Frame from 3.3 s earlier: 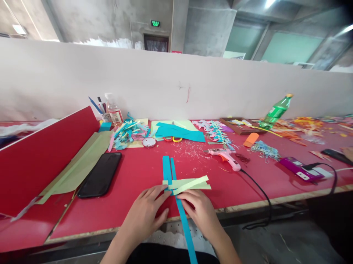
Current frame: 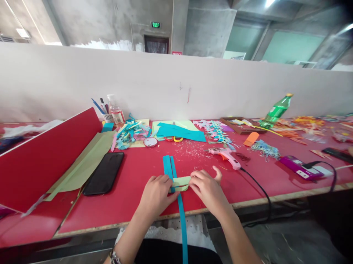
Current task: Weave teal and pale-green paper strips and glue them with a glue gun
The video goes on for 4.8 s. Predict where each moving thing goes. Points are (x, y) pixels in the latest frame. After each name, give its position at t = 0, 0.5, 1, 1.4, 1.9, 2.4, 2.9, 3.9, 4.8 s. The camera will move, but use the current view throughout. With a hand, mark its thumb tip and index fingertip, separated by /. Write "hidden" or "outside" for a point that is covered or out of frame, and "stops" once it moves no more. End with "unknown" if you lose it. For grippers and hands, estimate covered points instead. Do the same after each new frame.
left hand: (177, 190)/(171, 189) (177, 187)/(170, 189) (173, 183)/(171, 188) (171, 184)/(170, 187) (172, 184)/(171, 187) (172, 185)/(171, 187) (172, 185)/(172, 187) (173, 182)/(171, 184) (170, 178)/(168, 185)
right hand: (193, 180)/(191, 187) (192, 174)/(189, 182) (182, 169)/(178, 169) (188, 179)/(184, 174) (187, 178)/(190, 179) (186, 172)/(188, 179) (186, 170)/(192, 174) (172, 170)/(172, 177) (191, 212)/(180, 194)

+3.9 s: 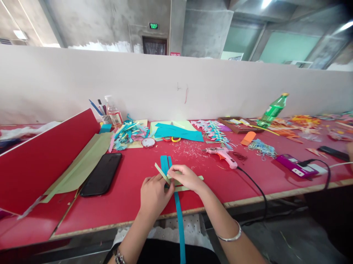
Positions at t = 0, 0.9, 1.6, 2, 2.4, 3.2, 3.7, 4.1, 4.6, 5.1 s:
left hand: (170, 182)/(169, 184) (167, 178)/(165, 186) (166, 179)/(165, 187) (166, 179)/(165, 186) (166, 179)/(165, 187) (167, 179)/(164, 187) (167, 180)/(165, 186) (170, 183)/(169, 186) (168, 194)/(171, 185) (173, 208)/(176, 189)
right hand: (169, 171)/(169, 178) (188, 212)/(177, 194) (179, 190)/(175, 193) (175, 182)/(176, 186) (177, 181)/(178, 183) (178, 191)/(175, 186) (177, 190)/(175, 187) (178, 191)/(175, 186) (202, 169)/(203, 165) (211, 170)/(211, 165)

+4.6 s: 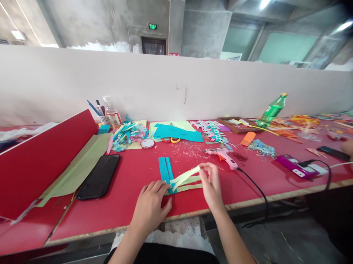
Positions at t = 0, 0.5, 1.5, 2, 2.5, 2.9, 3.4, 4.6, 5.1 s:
left hand: (167, 197)/(171, 187) (172, 211)/(176, 192) (174, 221)/(178, 193) (176, 222)/(178, 194) (174, 219)/(177, 193) (173, 220)/(176, 193) (173, 219)/(176, 193) (174, 220)/(172, 190) (174, 218)/(172, 190)
right hand: (201, 171)/(202, 167) (211, 172)/(210, 167) (184, 188)/(176, 181) (183, 188)/(175, 182) (188, 188)/(180, 185) (186, 193)/(179, 186) (185, 193)/(179, 190) (186, 192)/(184, 183) (186, 190)/(184, 181)

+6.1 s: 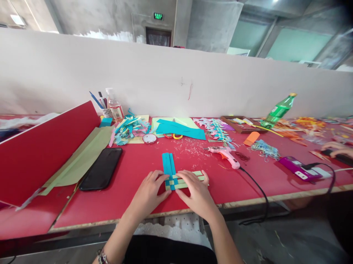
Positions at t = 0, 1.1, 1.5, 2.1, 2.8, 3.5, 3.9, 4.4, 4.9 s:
left hand: (169, 188)/(170, 177) (169, 194)/(179, 188) (172, 199)/(179, 188) (168, 189)/(170, 175) (168, 189)/(172, 179) (168, 189)/(171, 178) (168, 190)/(171, 176) (169, 191)/(174, 177) (169, 191)/(173, 178)
right hand: (179, 188)/(176, 177) (185, 184)/(182, 185) (183, 186)/(181, 186) (180, 188)/(176, 175) (179, 188)/(175, 179) stops

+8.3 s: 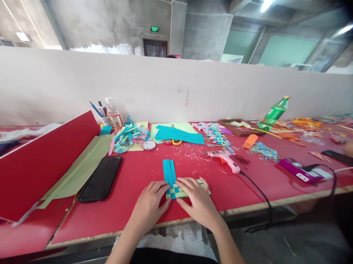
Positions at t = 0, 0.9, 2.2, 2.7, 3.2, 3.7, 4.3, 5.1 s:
woven teal and pale-green paper strips: (174, 186) (174, 187) (173, 184) (172, 180) stops
left hand: (167, 198)/(172, 188) (170, 207)/(179, 195) (159, 202)/(165, 191) (166, 193)/(168, 184) (184, 215)/(178, 185) (183, 217)/(178, 183) (182, 215)/(177, 182) (183, 214)/(177, 184)
right hand: (179, 197)/(175, 184) (180, 197)/(175, 185) (177, 194)/(174, 179) (178, 190)/(174, 178) (183, 181)/(180, 171) (179, 178)/(175, 175) (180, 178)/(178, 177) (177, 174)/(175, 177)

